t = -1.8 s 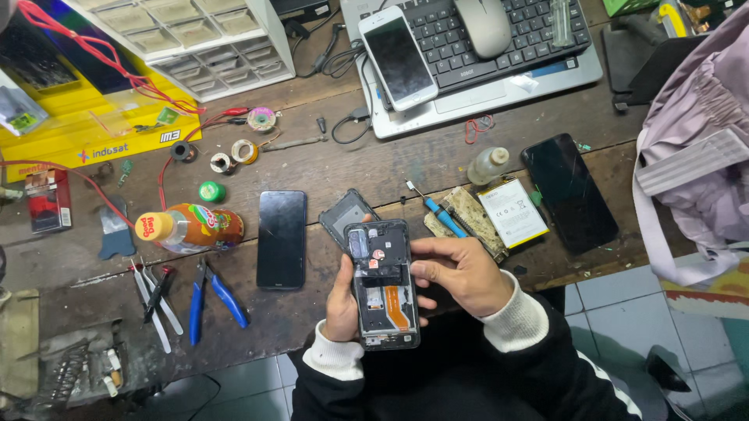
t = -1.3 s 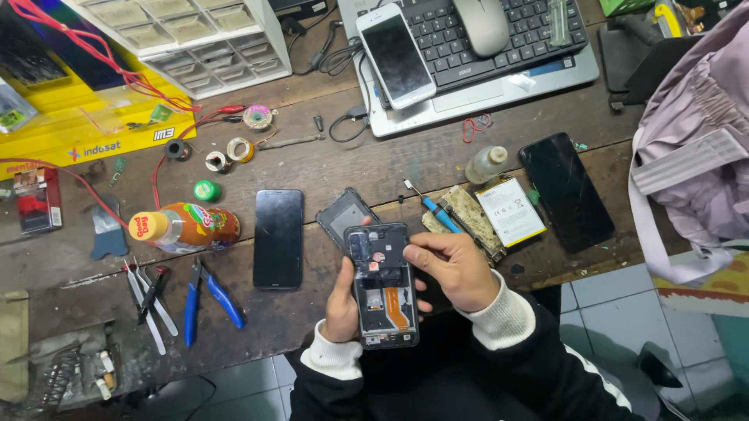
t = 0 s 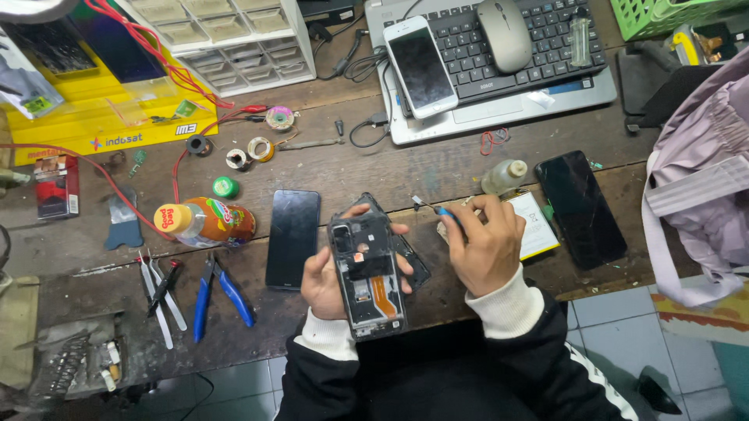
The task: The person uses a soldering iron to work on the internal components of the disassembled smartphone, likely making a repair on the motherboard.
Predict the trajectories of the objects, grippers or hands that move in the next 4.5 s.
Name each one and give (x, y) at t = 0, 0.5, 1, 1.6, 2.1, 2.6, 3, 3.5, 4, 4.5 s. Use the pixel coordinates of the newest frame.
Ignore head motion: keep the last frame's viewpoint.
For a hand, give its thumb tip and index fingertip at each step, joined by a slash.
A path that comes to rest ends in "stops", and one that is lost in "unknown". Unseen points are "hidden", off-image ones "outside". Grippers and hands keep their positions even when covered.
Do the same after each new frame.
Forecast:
disassembled smartphone with orange flex cable: (367, 275) (384, 295) (381, 287) (383, 285) (386, 289) (381, 286) stops
blue precision screwdriver: (454, 223) (451, 249) (458, 252) (452, 256) (460, 252) (461, 255) (460, 255) (461, 251) (460, 255) (436, 263)
left hand: (323, 255)/(363, 206) (350, 297)/(398, 214) (353, 290)/(390, 211) (373, 295)/(400, 218) (375, 308)/(399, 218) (377, 304)/(399, 224) (378, 308)/(407, 229) (378, 296)/(393, 221) (357, 273)/(374, 241) (373, 255)/(377, 249)
right hand: (444, 214)/(450, 210) (445, 242)/(436, 242) (455, 241)/(442, 244) (443, 250)/(439, 243) (448, 249)/(447, 241) (454, 248)/(450, 244) (452, 249)/(446, 246) (453, 245)/(453, 243) (443, 251)/(448, 244) (424, 258)/(419, 254)

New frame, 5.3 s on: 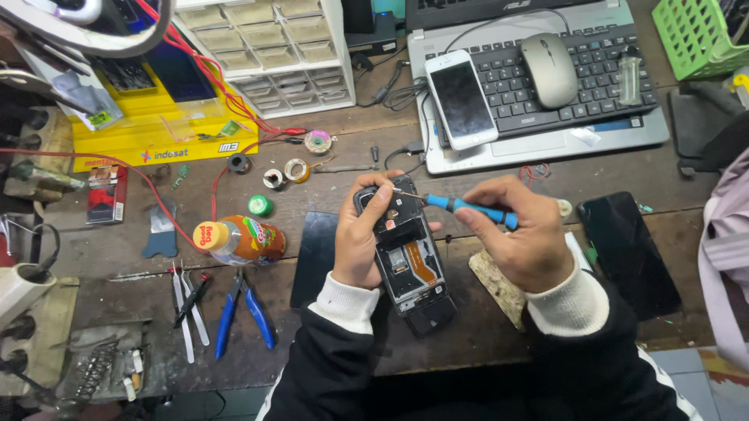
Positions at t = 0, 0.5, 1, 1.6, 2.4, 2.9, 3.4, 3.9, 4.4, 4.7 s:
blue precision screwdriver: (468, 209) (474, 196) (463, 205) (470, 206) (483, 204) (475, 210) stops
left hand: (387, 188)/(391, 189) (386, 189)/(393, 190) (386, 194)/(392, 198) (385, 194)/(392, 199) (354, 192)/(391, 186) (359, 197)/(393, 171) stops
right hand: (457, 206)/(463, 196) (492, 190)/(490, 188) (480, 207)/(479, 204) (493, 206)/(491, 203) (504, 207)/(504, 203) (492, 213)/(495, 211) stops

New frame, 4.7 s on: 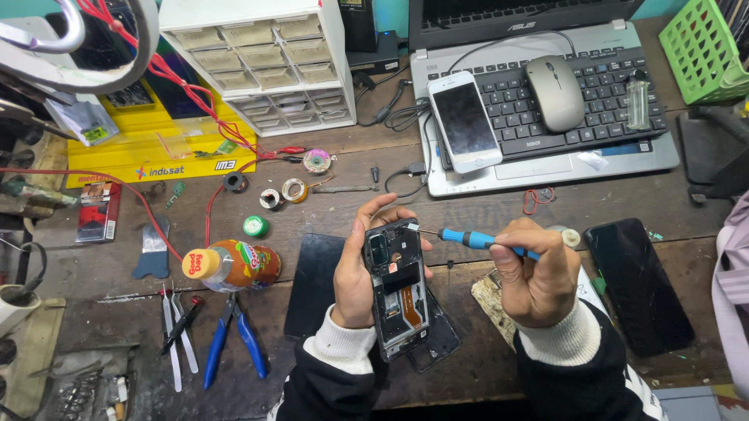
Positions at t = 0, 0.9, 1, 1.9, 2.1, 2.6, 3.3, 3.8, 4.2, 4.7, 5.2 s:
left hand: (359, 225)/(395, 198) (363, 227)/(397, 199) (370, 233)/(398, 203) (372, 232)/(391, 226) (372, 232)/(391, 226) (374, 230)/(392, 225) (373, 231)/(390, 224) (372, 231)/(394, 225) stops
right hand: (498, 244)/(499, 243) (494, 247)/(497, 244) (488, 254)/(496, 245) (486, 244)/(491, 220) (481, 243)/(487, 223) (475, 245)/(480, 225) (479, 244)/(478, 226) (481, 242)/(478, 229) (478, 242)/(478, 228) (475, 240)/(473, 232) (479, 239)/(477, 234)

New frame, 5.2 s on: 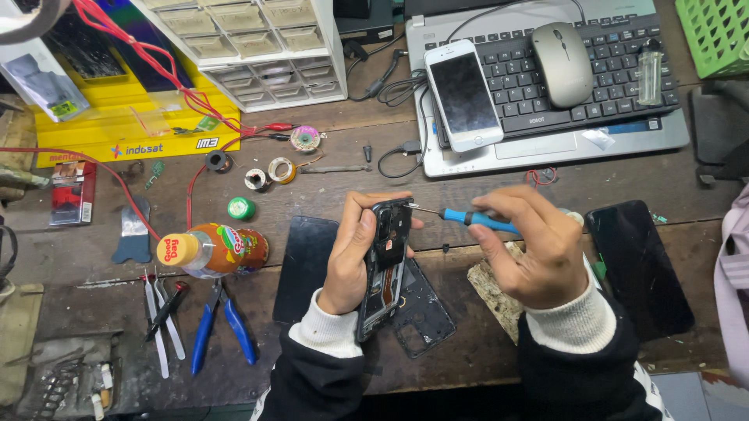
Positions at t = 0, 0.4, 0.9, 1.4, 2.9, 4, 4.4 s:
disassembled smartphone with orange flex cable: (384, 267) (385, 265) (382, 263) (332, 244) (381, 288) (374, 269) (381, 272)
blue precision screwdriver: (476, 219) (475, 220) (472, 219) (470, 262) (484, 213) (482, 231) (467, 242)
left hand: (365, 212)/(388, 206) (363, 211)/(386, 206) (359, 208)/(384, 203) (274, 202)/(310, 177) (365, 235)/(408, 184) (346, 209)/(379, 199) (360, 214)/(391, 205)
right hand: (475, 220)/(473, 214) (469, 225)/(467, 216) (471, 219)/(471, 211) (466, 258)/(460, 258) (486, 216)/(491, 209) (489, 232)/(497, 228) (473, 243)/(479, 237)

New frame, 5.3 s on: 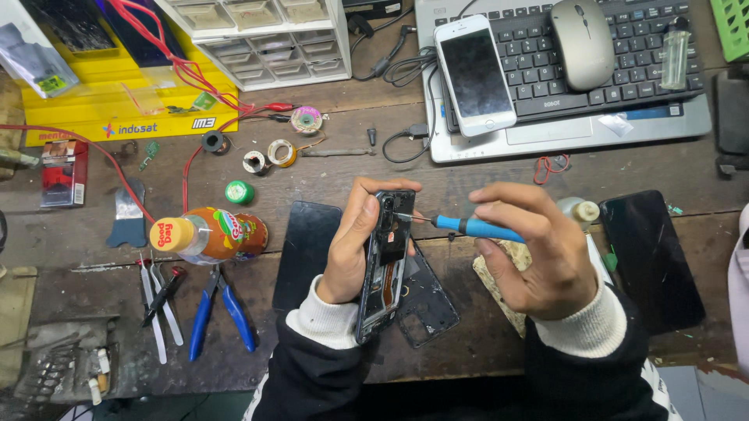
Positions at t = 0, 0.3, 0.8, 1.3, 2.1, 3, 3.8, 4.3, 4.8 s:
disassembled smartphone with orange flex cable: (385, 263) (384, 263) (385, 263) (384, 263) (384, 262) (385, 263) (352, 243) (360, 253) (390, 279)
blue precision screwdriver: (470, 228) (471, 228) (471, 227) (471, 225) (470, 225) (469, 227) (477, 273) (482, 249) (512, 210)
left hand: (370, 201)/(397, 190) (371, 200)/(396, 190) (371, 200)/(397, 191) (371, 200)/(397, 190) (370, 199)/(396, 191) (371, 201)/(395, 193) (309, 187)/(342, 170) (327, 192)/(358, 164) (384, 228)/(424, 176)
right hand: (474, 236)/(473, 213) (481, 233)/(484, 204) (471, 233)/(481, 200) (481, 230)/(483, 198) (477, 231)/(476, 201) (470, 231)/(466, 219) (473, 273)/(465, 271) (484, 249)/(473, 242) (514, 206)/(518, 203)

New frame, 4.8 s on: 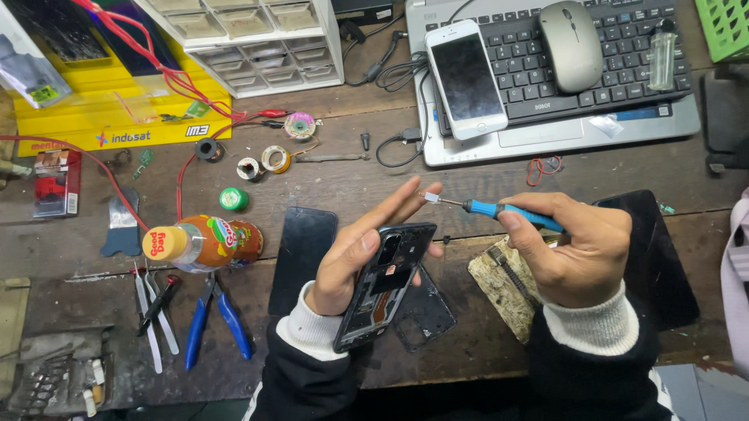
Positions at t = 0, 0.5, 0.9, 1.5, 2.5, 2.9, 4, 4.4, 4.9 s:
blue precision screwdriver: (504, 213) (501, 213) (499, 214) (489, 211) (474, 253) (464, 254) (458, 255) (458, 253) (459, 248)
left hand: (376, 233)/(417, 181) (376, 232)/(418, 184) (377, 231)/(418, 183) (392, 233)/(415, 178) (368, 208)/(386, 201) stops
right hand: (506, 208)/(510, 206) (502, 208)/(508, 205) (499, 209)/(506, 207) (481, 212)/(496, 203) (472, 254)/(482, 241) (464, 256)/(464, 246) (462, 261)/(453, 260) (469, 257)/(464, 245) (460, 256)/(458, 230)

